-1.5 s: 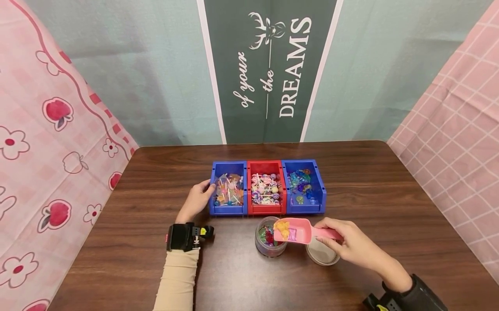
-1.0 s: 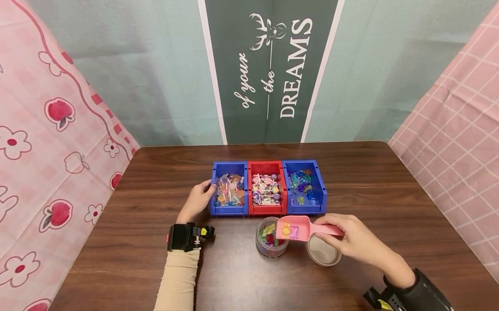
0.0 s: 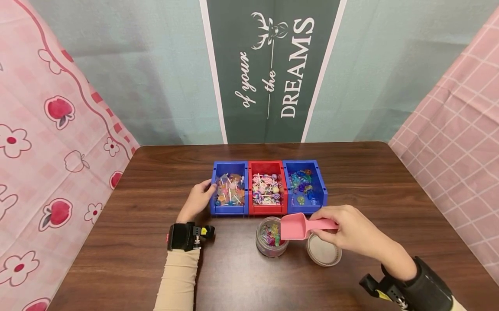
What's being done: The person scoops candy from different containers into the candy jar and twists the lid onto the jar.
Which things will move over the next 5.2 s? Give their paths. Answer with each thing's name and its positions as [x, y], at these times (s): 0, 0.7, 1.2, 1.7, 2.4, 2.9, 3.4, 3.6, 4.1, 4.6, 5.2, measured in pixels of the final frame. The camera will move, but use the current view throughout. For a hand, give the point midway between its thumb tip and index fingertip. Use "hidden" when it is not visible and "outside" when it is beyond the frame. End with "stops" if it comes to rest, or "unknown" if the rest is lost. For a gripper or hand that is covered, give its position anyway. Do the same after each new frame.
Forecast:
pink plastic scoop: [301, 227] [303, 229] [304, 227] [310, 221] [315, 201] [312, 197] [309, 195] [307, 194] [304, 193] stops
right hand: [318, 234] [323, 236] [323, 233] [330, 227] [333, 203] [330, 196] [327, 190] [324, 187] [314, 185] stops

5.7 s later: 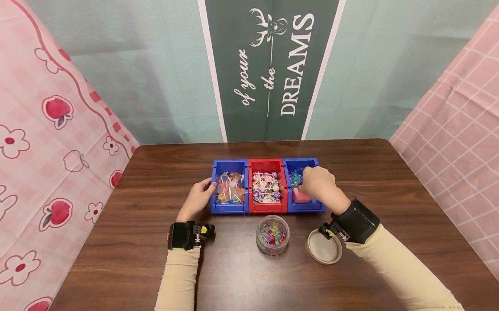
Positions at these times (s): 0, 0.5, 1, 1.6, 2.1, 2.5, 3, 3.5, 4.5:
pink plastic scoop: [301, 194] [302, 196] [306, 193] [304, 189] [305, 188] [306, 190] [309, 190] [311, 190] [315, 193]
right hand: [309, 189] [319, 197] [319, 202] [314, 199] [315, 198] [319, 198] [324, 201] [326, 202] [332, 205]

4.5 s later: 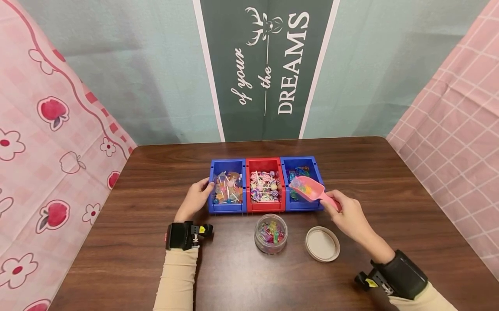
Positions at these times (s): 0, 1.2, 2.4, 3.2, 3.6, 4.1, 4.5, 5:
pink plastic scoop: [312, 191] [300, 225] [299, 223] [300, 223] [300, 223] [301, 225] [302, 223] [313, 200]
scoopful of colorful translucent candies: [303, 187] [287, 226] [286, 229] [269, 235] stops
right hand: [329, 203] [320, 232] [320, 229] [321, 227] [321, 228] [322, 231] [322, 228] [331, 203]

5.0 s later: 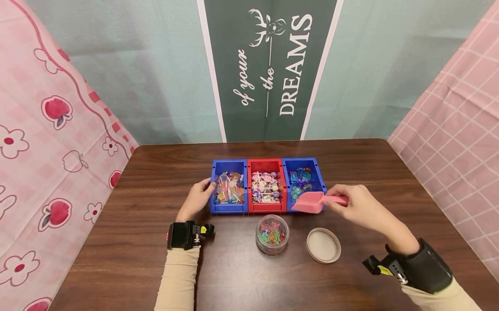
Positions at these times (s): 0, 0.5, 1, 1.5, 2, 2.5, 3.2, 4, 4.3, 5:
pink plastic scoop: [315, 201] [310, 194] [306, 193] [302, 192] [300, 194] [299, 195] [301, 193] [301, 187] stops
right hand: [333, 204] [329, 192] [323, 189] [312, 184] [307, 189] [309, 189] [317, 200] [312, 200] [312, 200] [316, 200]

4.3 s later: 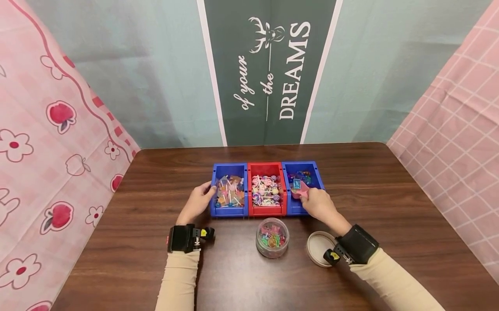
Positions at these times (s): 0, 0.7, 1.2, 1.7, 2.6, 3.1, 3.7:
pink plastic scoop: [301, 190] [303, 191] [306, 193] [307, 191] [312, 191] [314, 197] [309, 210]
scoopful of colorful translucent candies: [297, 185] [298, 185] [300, 186] [301, 184] [303, 183] [301, 188] [297, 207]
right hand: [311, 203] [316, 203] [321, 204] [323, 204] [329, 202] [332, 205] [328, 219]

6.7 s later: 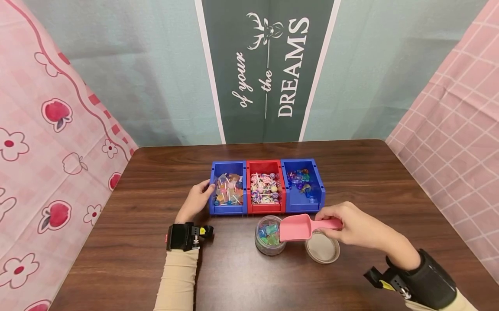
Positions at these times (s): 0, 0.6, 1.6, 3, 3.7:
pink plastic scoop: [302, 227] [307, 220] [314, 192] [309, 191] [308, 194]
right hand: [325, 232] [326, 225] [334, 190] [314, 179] [316, 187]

